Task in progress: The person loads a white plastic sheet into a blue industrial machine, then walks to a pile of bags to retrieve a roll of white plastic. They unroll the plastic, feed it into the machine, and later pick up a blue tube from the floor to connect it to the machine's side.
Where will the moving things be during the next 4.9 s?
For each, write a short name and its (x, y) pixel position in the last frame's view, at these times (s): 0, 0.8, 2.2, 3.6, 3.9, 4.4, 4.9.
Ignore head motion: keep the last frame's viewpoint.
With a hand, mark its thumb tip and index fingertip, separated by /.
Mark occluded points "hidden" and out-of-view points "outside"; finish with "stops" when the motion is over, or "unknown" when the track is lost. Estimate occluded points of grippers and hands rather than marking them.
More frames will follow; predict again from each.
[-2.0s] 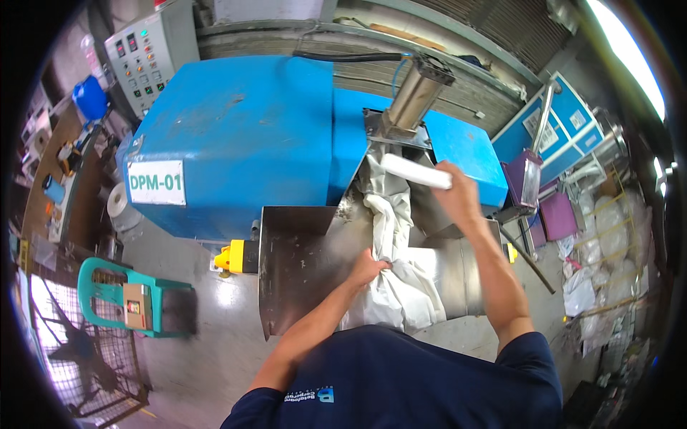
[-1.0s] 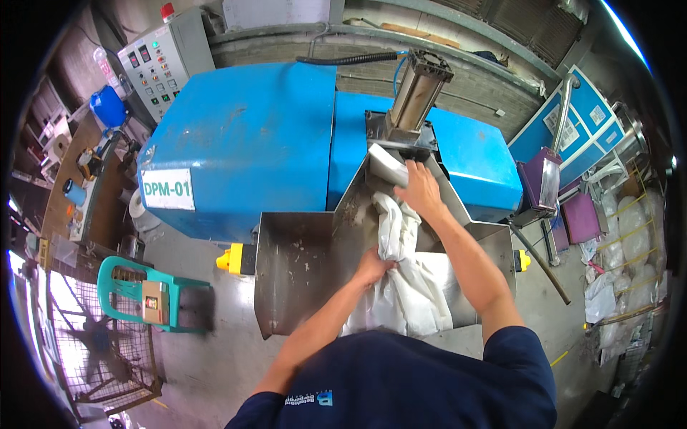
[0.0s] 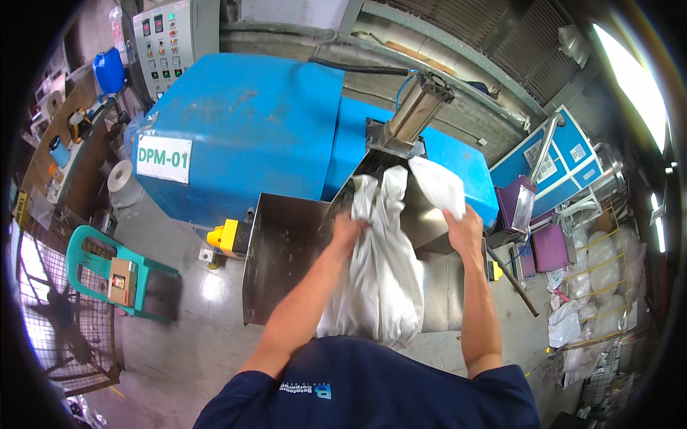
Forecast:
long white plastic sheet: (378, 263) (372, 274) (357, 281) (362, 386) stops
small white pusher block: (438, 187) (388, 190) (372, 225) hidden hidden hidden hidden
left hand: (368, 222)/(368, 213) (369, 269)/(364, 272) (327, 332)/(325, 303) (340, 401)/(357, 381) outside/(373, 414) outside outside
right hand: (449, 211)/(457, 202) (403, 200)/(404, 184) (385, 245)/(388, 224) (340, 387)/(347, 376) (346, 419)/(352, 415) outside outside

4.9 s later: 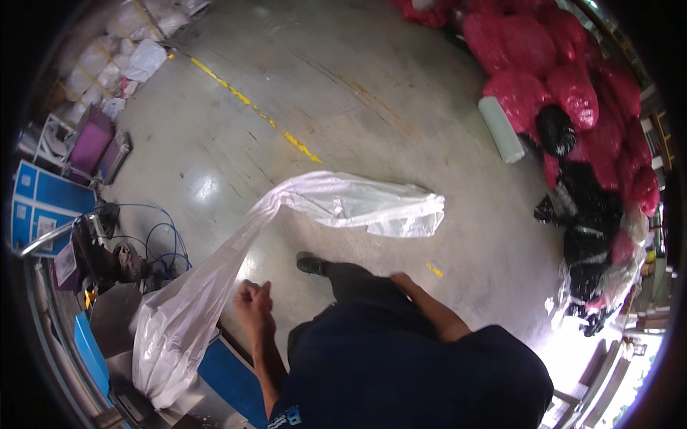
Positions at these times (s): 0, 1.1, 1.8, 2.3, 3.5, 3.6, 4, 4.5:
left hand: (267, 284)/(255, 301) (406, 234)/(402, 243) (374, 289)/(371, 295) (355, 317)/(356, 319) (358, 237)/(361, 237) (367, 216)/(369, 217) (355, 193)/(357, 194) (284, 108)/(286, 112)
right hand: (390, 286)/(390, 284) (485, 274)/(481, 278) (481, 260)/(481, 257) (441, 228)/(442, 229) (458, 176)/(460, 179) (457, 156)/(457, 162) (389, 82)/(384, 86) (391, 82)/(390, 85)

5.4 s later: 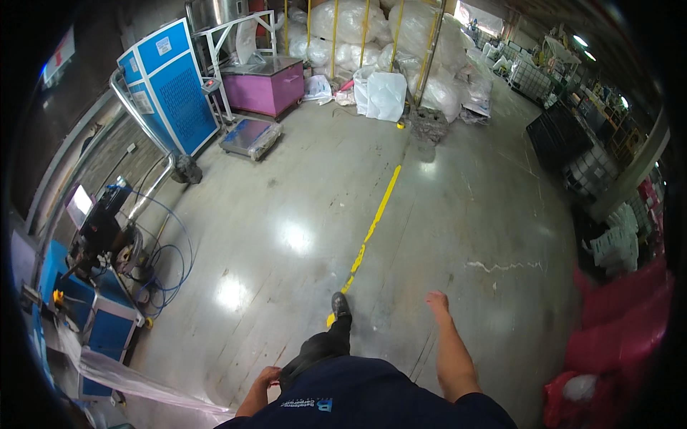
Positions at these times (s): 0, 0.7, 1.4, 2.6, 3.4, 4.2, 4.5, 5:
white printed sack: (384, 97) (384, 97) (384, 97) (385, 91) (384, 101) (344, 57) (330, 55) (309, 59)
left hand: (284, 372)/(284, 373) (293, 217)/(295, 219) (308, 147)/(308, 149) (305, 81)/(304, 84) (315, 60)/(312, 64) (302, 68)/(300, 72) (288, 68)/(287, 71) (287, 71)/(286, 76)
right hand: (426, 299)/(424, 298) (405, 241)/(401, 244) (385, 139)/(384, 139) (372, 79)/(377, 81) (384, 86)/(385, 88) (345, 43)/(345, 46) (326, 41)/(327, 43) (312, 43)/(314, 44)

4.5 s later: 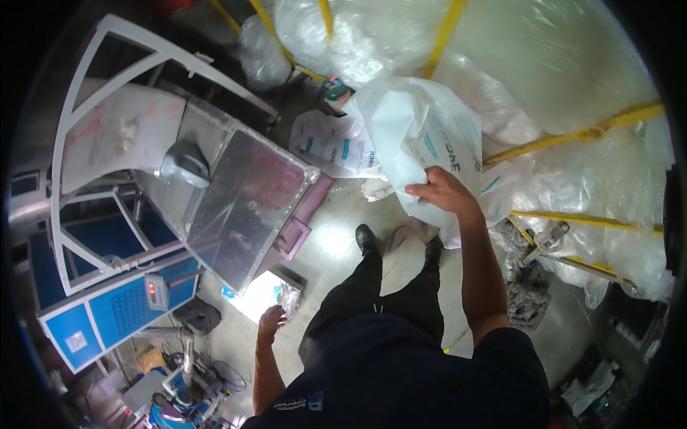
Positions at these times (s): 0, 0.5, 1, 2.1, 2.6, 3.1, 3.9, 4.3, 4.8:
white printed sack: (421, 145) (350, 124) (352, 125) (330, 134) stops
left hand: (280, 310)/(282, 306) (282, 316)/(284, 313) (278, 322)/(280, 320) (290, 324)/(294, 321) (290, 298)/(291, 290) (328, 288)/(327, 283) (299, 266)/(299, 263) (317, 268)/(318, 267) (331, 250)/(331, 250)
right hand: (414, 190)/(420, 188) (350, 147)/(360, 151) (335, 143)/(341, 147) (390, 224)/(389, 221) (423, 268)/(421, 267) (449, 291)/(448, 288) (419, 325)/(417, 324) (418, 350)/(417, 348) (426, 352)/(425, 350)

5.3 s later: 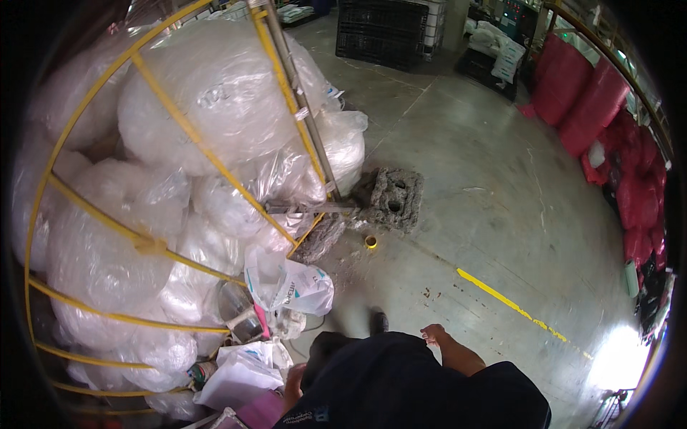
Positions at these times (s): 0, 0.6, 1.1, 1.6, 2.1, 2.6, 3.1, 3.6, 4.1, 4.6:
left hand: (307, 367)/(308, 364) (306, 289)/(308, 284) (303, 259)/(304, 254) (322, 252)/(322, 251) (404, 211)/(401, 212) (480, 226)/(476, 226) (540, 225)/(537, 222) (581, 258)/(578, 257) (589, 277)/(588, 277) (630, 311)/(628, 311)
right hand: (421, 328)/(418, 331) (418, 285)/(417, 288) (435, 279)/(436, 280) (413, 260)/(410, 255) (462, 316)/(461, 317) (498, 308)/(495, 309) (528, 332)/(529, 332) (537, 343)/(536, 342) (579, 346)/(577, 345) (580, 363)/(579, 363)

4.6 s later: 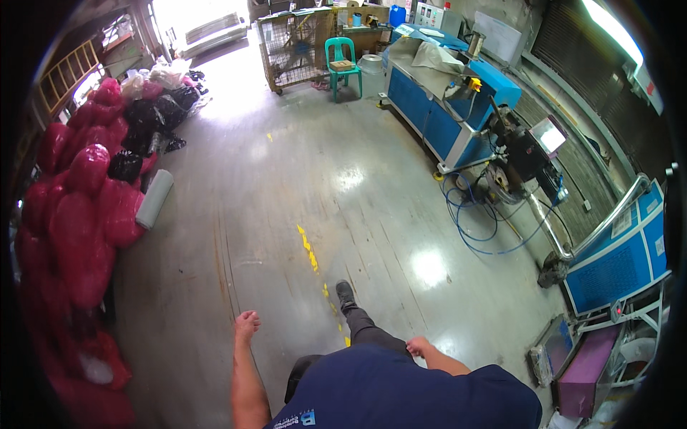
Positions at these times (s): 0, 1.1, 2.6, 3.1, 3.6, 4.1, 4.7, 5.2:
left hand: (252, 317)/(253, 318) (203, 224)/(204, 229) (135, 203)/(137, 207) (144, 178)/(147, 182) stops
right hand: (402, 347)/(403, 349) (301, 174)/(300, 177) (171, 159)/(175, 158) (159, 178)/(160, 177) (161, 184)/(158, 183) (168, 183)/(168, 183) (174, 184)/(175, 184) (167, 181)/(171, 180)

